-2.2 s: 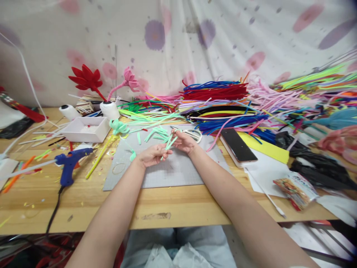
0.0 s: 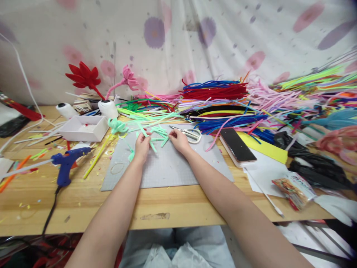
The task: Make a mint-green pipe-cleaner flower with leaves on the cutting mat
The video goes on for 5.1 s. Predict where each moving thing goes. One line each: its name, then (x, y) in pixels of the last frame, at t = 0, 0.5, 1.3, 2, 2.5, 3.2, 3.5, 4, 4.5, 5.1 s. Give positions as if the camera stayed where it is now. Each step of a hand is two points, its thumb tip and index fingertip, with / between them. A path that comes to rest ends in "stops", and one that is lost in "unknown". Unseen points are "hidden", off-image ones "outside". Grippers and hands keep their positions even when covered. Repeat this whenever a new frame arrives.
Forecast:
mint-green pipe-cleaner bundle: (148, 139) (151, 140) (150, 137) (149, 134) (140, 144) (161, 138) (153, 139) stops
right hand: (169, 136)/(169, 136) (171, 132)/(170, 134) (153, 142)/(156, 143) (166, 137)/(167, 137) (170, 134)/(172, 134) (164, 134)/(167, 130) (167, 132)/(170, 129) (165, 134)/(168, 131) (165, 135)/(166, 133) (159, 143)/(154, 140)

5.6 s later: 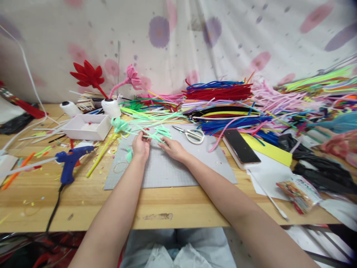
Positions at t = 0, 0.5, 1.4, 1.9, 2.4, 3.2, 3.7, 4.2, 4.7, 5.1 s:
mint-green pipe-cleaner bundle: (152, 137) (156, 135) (150, 139) (147, 134) (143, 123) (156, 129) (147, 132) (150, 132) (157, 134) (154, 134)
short mint-green pipe-cleaner piece: hidden hidden hidden hidden hidden hidden (162, 132) (165, 136) (166, 146) (166, 147)
left hand: (143, 131)/(145, 130) (156, 131)/(157, 134) (142, 128)/(146, 131) (138, 124)/(142, 124) (141, 109)/(141, 109) (160, 128)/(160, 133) (151, 132)/(150, 135) (156, 133)/(156, 135) (163, 137)/(161, 139) (159, 134)/(158, 138)
right hand: (159, 144)/(160, 143) (158, 144)/(160, 146) (158, 146)/(161, 146) (153, 141)/(156, 146) (147, 136)/(149, 146) (157, 137)/(157, 144) (165, 133)/(164, 133) (166, 139)/(166, 136) (166, 141)/(167, 140) (162, 143)/(164, 142)

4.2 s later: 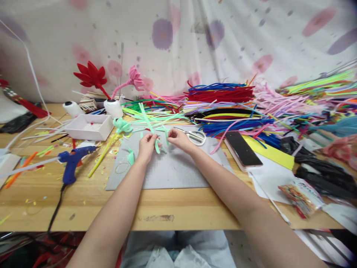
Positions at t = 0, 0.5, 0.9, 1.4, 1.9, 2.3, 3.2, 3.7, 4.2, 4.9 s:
mint-green pipe-cleaner bundle: (152, 133) (159, 135) (156, 135) (160, 133) (163, 134) (163, 134) (174, 133) (171, 135) (174, 134) (174, 138)
short mint-green pipe-cleaner piece: (167, 137) (168, 147) (168, 148) (169, 149) (169, 149) (169, 149) (169, 149) hidden hidden hidden
left hand: (158, 134)/(157, 136) (165, 138)/(162, 140) (161, 135)/(159, 139) (160, 137)/(161, 139) (161, 139)/(162, 140) (161, 140)/(162, 141) (170, 143)/(170, 143) (170, 147)/(168, 149) (167, 141)/(168, 143) (169, 137)/(170, 140)
right hand: (167, 140)/(168, 137) (168, 142)/(168, 141) (164, 144)/(165, 143) (172, 135)/(173, 135) (175, 135)/(174, 135) (175, 135)/(175, 136) (177, 127)/(179, 125) (171, 139)/(168, 135) (173, 130)/(172, 135) (176, 126)/(175, 133)

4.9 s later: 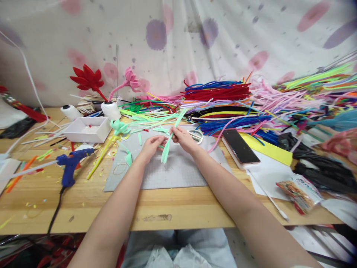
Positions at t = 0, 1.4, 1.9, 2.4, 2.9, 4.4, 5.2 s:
mint-green pipe-cleaner bundle: (170, 138) (147, 137) (153, 137) (155, 138) (150, 137) (148, 138) (153, 137)
left hand: (166, 138)/(167, 140) (147, 132)/(149, 135) (157, 133)/(157, 136) (161, 137)/(158, 140) (154, 134)/(151, 139) (150, 135)/(150, 137) (156, 134)/(154, 138)
right hand: (172, 126)/(171, 133) (155, 145)/(157, 147) (160, 142)/(160, 141) (161, 141)/(162, 143) (160, 147)/(159, 145) (155, 151)/(155, 153) (162, 142)/(161, 142)

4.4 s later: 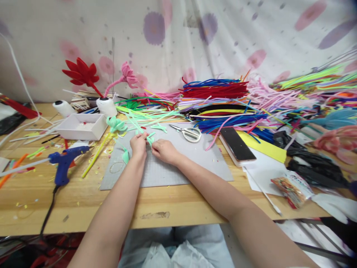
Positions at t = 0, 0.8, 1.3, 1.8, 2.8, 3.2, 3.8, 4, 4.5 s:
mint-green pipe-cleaner bundle: (146, 136) (150, 135) (147, 132) (146, 132) (155, 132) (151, 133) (153, 132) (155, 133) (160, 132)
left hand: (147, 132)/(148, 135) (154, 132)/(152, 135) (151, 129)/(149, 133) (148, 130)/(149, 131) (158, 134)/(157, 135) (156, 133)/(154, 134) (158, 133)/(156, 136) (159, 134)/(157, 137) (163, 137)/(162, 139)
right hand: (152, 149)/(153, 151) (159, 140)/(158, 139) (156, 140)/(155, 146) (156, 139)/(158, 145) (161, 140)/(162, 139) (165, 134)/(167, 138) (164, 135)/(165, 131) (168, 132)/(168, 129) (179, 123)/(179, 122)

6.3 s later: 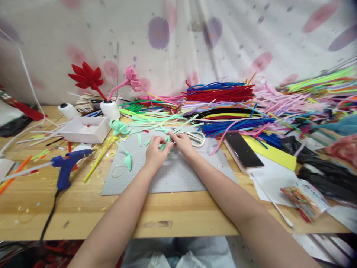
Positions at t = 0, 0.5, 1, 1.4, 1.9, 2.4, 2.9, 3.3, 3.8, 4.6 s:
mint-green pipe-cleaner bundle: (170, 138) (174, 136) (172, 136) (170, 137) (160, 137) (160, 137) (159, 138) (162, 140) (159, 139) (156, 138)
right hand: (168, 132)/(167, 138) (175, 128)/(173, 134) (170, 128)/(169, 134) (168, 131)/(167, 137) (165, 136)/(166, 136) (164, 144)/(163, 142) (164, 145)/(163, 142) (169, 138)/(169, 136) (161, 144)/(164, 141) (162, 142)/(165, 141)

